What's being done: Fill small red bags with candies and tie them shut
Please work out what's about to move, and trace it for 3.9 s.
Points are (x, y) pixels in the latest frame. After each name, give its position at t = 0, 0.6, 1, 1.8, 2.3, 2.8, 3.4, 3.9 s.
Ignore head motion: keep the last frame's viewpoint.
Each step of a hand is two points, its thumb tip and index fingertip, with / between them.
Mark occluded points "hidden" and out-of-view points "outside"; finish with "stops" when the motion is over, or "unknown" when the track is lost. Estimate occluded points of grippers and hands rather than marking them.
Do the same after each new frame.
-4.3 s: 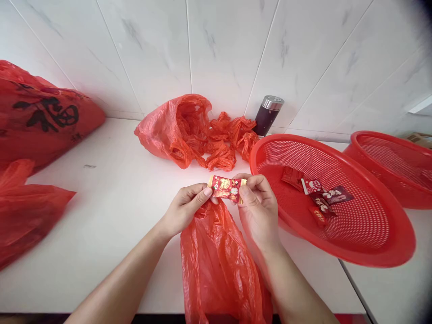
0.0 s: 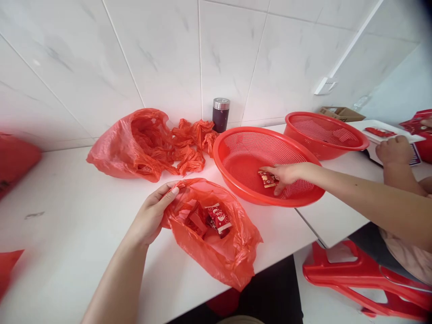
small red plastic bag: (211, 231) (211, 229) (211, 229) (210, 229) (210, 234) (208, 234) (181, 238) (178, 234)
red and gold candy packet: (267, 179) (267, 172) (265, 188) (257, 189) (203, 216) (197, 218) hidden hidden
left hand: (181, 188)/(185, 181) (181, 188)/(185, 181) (183, 188)/(186, 184) (181, 188)/(185, 182) (177, 188)/(181, 186) (177, 197)/(172, 199) unknown
right hand: (272, 192)/(259, 167) (348, 168)/(326, 159) (272, 202)/(260, 183) (266, 194)/(255, 191) (217, 214)/(205, 203) (268, 268)/(262, 274) (295, 130)/(259, 137) (286, 109)/(258, 124)

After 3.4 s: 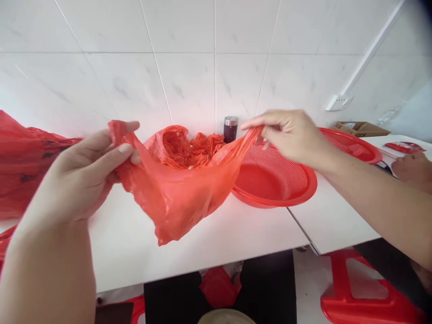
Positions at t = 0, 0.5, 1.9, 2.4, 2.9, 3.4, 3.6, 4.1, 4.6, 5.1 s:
small red plastic bag: (186, 193) (181, 185) (161, 194) (191, 202) (174, 207) (182, 211) (182, 210) (183, 213) (188, 211) (188, 211)
left hand: (131, 144)/(140, 138) (128, 141)/(134, 152) (184, 178)/(192, 183) (180, 183)/(191, 174) (147, 230)/(155, 217) (162, 210)/(169, 213) (159, 213)/(167, 216) (165, 210)/(171, 219) (165, 211)/(172, 214) (169, 210)/(174, 210)
right hand: (259, 142)/(237, 147) (249, 131)/(233, 139) (192, 153)/(182, 151) (192, 168)/(199, 178) (189, 182)/(192, 186) (196, 190)/(199, 191) (195, 187)/(200, 189) (198, 205)/(197, 201) (203, 196)/(202, 196) (202, 195)/(203, 194)

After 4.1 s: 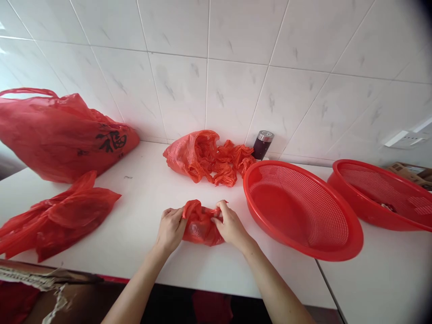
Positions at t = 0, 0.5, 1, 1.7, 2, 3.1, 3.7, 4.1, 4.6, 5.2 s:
small red plastic bag: (202, 224) (206, 221) (205, 220) (207, 222) (206, 226) (194, 235) (119, 219) (92, 224) stops
small red plastic bag: hidden hidden hidden hidden hidden hidden (229, 177) (229, 177) (229, 173) (229, 191)
left hand: (184, 214)/(188, 224) (183, 213)/(188, 217) (186, 212)/(190, 213) (200, 211)/(203, 205) (200, 212)/(201, 210) (150, 208)/(148, 194) (113, 203)/(111, 200) (158, 218)/(157, 214) (234, 183)/(234, 175) (220, 180)/(220, 183)
right hand: (216, 219)/(217, 214) (223, 209)/(222, 209) (221, 207)/(223, 206) (213, 208)/(215, 207) (210, 212)/(217, 214) (215, 216)/(219, 220) (222, 209)/(224, 204) (219, 210)/(220, 206) (232, 200)/(234, 193) (236, 195)/(237, 187)

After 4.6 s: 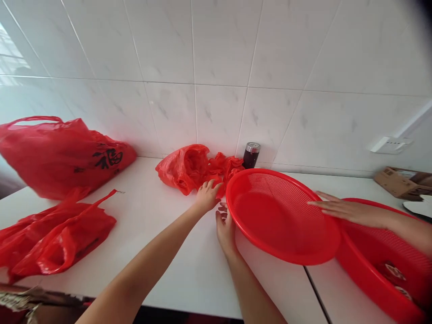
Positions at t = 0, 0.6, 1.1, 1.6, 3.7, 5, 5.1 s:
small red plastic bag: (215, 184) (210, 202) (205, 219) (207, 232) (246, 307) (221, 272) (221, 271)
handful of dark red wrapped candies: hidden hidden (324, 228) (324, 228) (271, 204) (223, 263) (223, 263)
few dark red wrapped candies: (395, 272) (395, 272) (395, 272) (395, 272) (395, 272) (295, 232) (296, 232)
left hand: (221, 194)/(221, 186) (203, 191)/(205, 194) (171, 220)/(163, 233) (196, 233)/(188, 238) (191, 259)/(202, 250) (190, 248)/(193, 223) (189, 248)/(191, 223)
right hand: (218, 211)/(220, 204) (220, 206)/(223, 198) (245, 204)/(249, 199) (212, 227)/(205, 221) (268, 216)/(271, 199) (294, 242)/(285, 223) (298, 245)/(289, 230)

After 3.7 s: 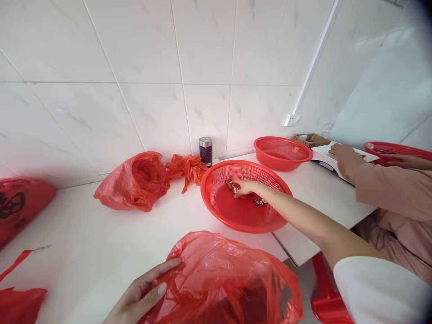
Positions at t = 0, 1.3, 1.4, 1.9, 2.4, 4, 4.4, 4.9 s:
small red plastic bag: (226, 283) (203, 270) (203, 270) (201, 272) (198, 274) (135, 271) (142, 301) (135, 277)
handful of dark red wrapped candies: (233, 187) (201, 259) (201, 259) (201, 259) (201, 259) hidden hidden hidden
few dark red wrapped candies: (260, 202) (254, 202) (256, 202) (229, 185) (199, 236) hidden hidden hidden
left hand: (168, 275)/(180, 259) (165, 265)/(163, 238) (163, 265)/(161, 239) (158, 269)/(150, 243) (155, 273)/(156, 273) (26, 261)/(66, 205) unknown
right hand: (233, 198)/(232, 183) (255, 210)/(246, 198) (258, 211)/(250, 203) (226, 191)/(226, 187) (199, 240)/(193, 237) (196, 198)/(174, 211) (132, 222)/(110, 215) (146, 242)/(146, 235)

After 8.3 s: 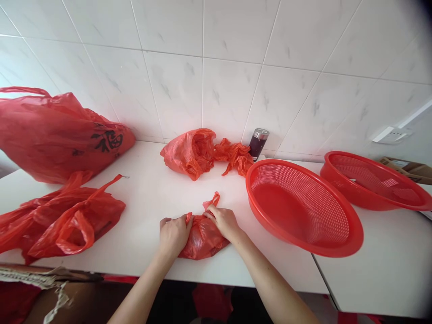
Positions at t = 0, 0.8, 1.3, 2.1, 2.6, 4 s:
small red plastic bag: (203, 237) (205, 231) (203, 226) (200, 236) (201, 232) (200, 223)
left hand: (190, 216)/(187, 226) (190, 224)/(196, 210) (184, 238)/(192, 223) (194, 225)/(195, 239) (190, 227)/(199, 217) (192, 213)/(192, 211)
right hand: (206, 213)/(207, 215) (209, 195)/(214, 183) (213, 190)/(211, 182) (207, 194)/(204, 199) (208, 193)/(203, 194) (214, 196)/(210, 206)

